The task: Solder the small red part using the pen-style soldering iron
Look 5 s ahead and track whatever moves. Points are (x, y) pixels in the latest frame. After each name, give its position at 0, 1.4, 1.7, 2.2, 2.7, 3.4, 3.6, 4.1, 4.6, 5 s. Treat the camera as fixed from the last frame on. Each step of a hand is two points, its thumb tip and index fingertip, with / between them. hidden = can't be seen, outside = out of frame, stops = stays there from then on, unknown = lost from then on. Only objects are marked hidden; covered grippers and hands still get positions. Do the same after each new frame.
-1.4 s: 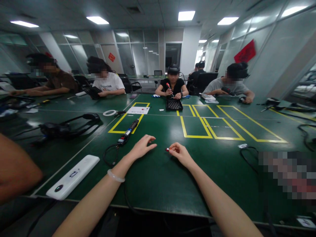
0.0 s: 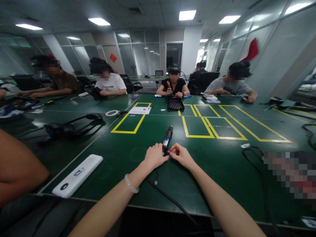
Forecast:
black pen-style soldering iron: (167, 141) (141, 132) (131, 129) (132, 129) (131, 130) (131, 130) (131, 130) (131, 130) (131, 129) (134, 131)
left hand: (169, 156)/(163, 149) (141, 142)/(135, 138) (131, 138)/(125, 135) (137, 135)/(135, 136) (171, 152)/(173, 143) (171, 153)/(173, 151) (170, 152)/(171, 150) (159, 142)/(160, 141) (133, 138)/(124, 133) (136, 141)/(129, 138)

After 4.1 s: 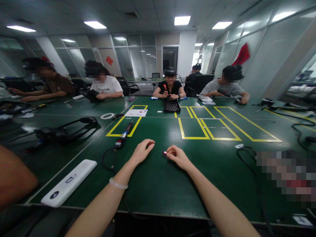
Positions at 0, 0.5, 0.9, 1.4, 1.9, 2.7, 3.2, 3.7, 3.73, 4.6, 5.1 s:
black pen-style soldering iron: (125, 134) (127, 133) (129, 135) (151, 141) (163, 143) (164, 142) (150, 137) (130, 132) (130, 131) (127, 134) (127, 134)
left hand: (154, 145)/(155, 144) (128, 142)/(120, 137) (131, 145)/(124, 142) (154, 155)/(147, 149) (166, 159)/(159, 152) (166, 156)/(160, 150) (148, 150)/(143, 144) (128, 141)/(123, 138) (128, 141)/(122, 137) (156, 142)/(157, 144) (166, 149)/(168, 145)

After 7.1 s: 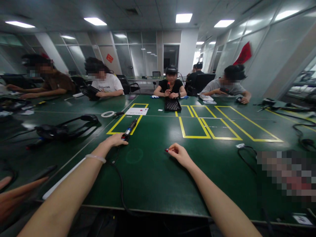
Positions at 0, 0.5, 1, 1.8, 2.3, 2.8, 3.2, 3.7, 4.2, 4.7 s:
black pen-style soldering iron: (129, 130) (142, 135) (162, 141) (167, 142) (168, 141) (154, 135) (136, 129) (133, 128) (132, 131) (132, 131)
small red part: (167, 150) (166, 152) (165, 152) (163, 156) hidden hidden hidden (131, 138) (147, 143) (167, 150)
left hand: (128, 143)/(126, 135) (144, 148)/(138, 141) (163, 158)/(159, 149) (168, 159)/(163, 149) (168, 154)/(161, 148) (153, 146)/(147, 141) (135, 139)/(129, 136) (132, 139)/(129, 136) (146, 137)/(145, 136) (166, 150)/(170, 145)

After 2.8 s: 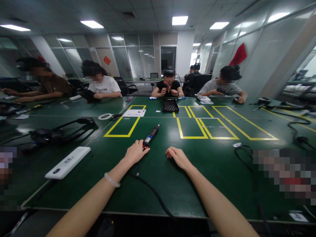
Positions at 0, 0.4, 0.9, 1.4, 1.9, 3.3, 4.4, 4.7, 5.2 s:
black pen-style soldering iron: (150, 137) (132, 132) (129, 131) (127, 133) (127, 133) (127, 133) (135, 135) (148, 139) (161, 142)
small red part: hidden hidden (127, 140) (144, 145) (163, 152) (164, 152) (162, 153) stops
left hand: (149, 148)/(144, 143) (132, 141)/(126, 139) (129, 141)/(126, 138) (142, 139)/(141, 139) (162, 152)/(166, 146) (162, 153)/(164, 151) (138, 147)/(131, 142) (151, 153)/(145, 146) (162, 159)/(158, 150)

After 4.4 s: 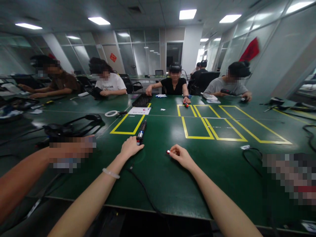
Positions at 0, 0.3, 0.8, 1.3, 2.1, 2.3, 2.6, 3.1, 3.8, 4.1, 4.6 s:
black pen-style soldering iron: (141, 133) (154, 138) (167, 142) (168, 141) (155, 135) (145, 131) (136, 128) (134, 129) (135, 128) (135, 129) (135, 131)
left hand: (144, 145)/(137, 140) (156, 151)/(150, 145) (167, 158)/(163, 149) (170, 158)/(164, 146) (151, 148)/(148, 139) (142, 142)/(138, 136) (134, 138)/(130, 134) (133, 136)/(130, 136) (133, 136)/(129, 137) (131, 135)/(128, 136) (167, 146)/(170, 143)

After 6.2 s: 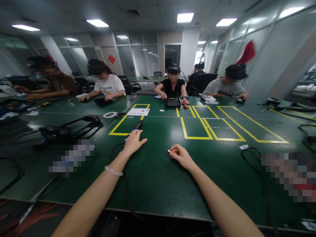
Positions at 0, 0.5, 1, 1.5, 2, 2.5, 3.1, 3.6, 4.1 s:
black pen-style soldering iron: (136, 130) (135, 130) (148, 137) (166, 142) (166, 143) (164, 140) (141, 131) (136, 130) (134, 130)
left hand: (147, 139)/(143, 132) (138, 140)/(132, 137) (153, 149)/(146, 145) (167, 158)/(162, 151) (169, 157)/(162, 150) (161, 153)/(157, 146) (140, 141)/(134, 137) (136, 141)/(133, 137) (135, 136)/(134, 136)
right hand: (170, 153)/(171, 152) (169, 154)/(170, 153) (169, 154)/(170, 153) (167, 157)/(169, 156) (168, 156)/(168, 158) (170, 154)/(169, 154) stops

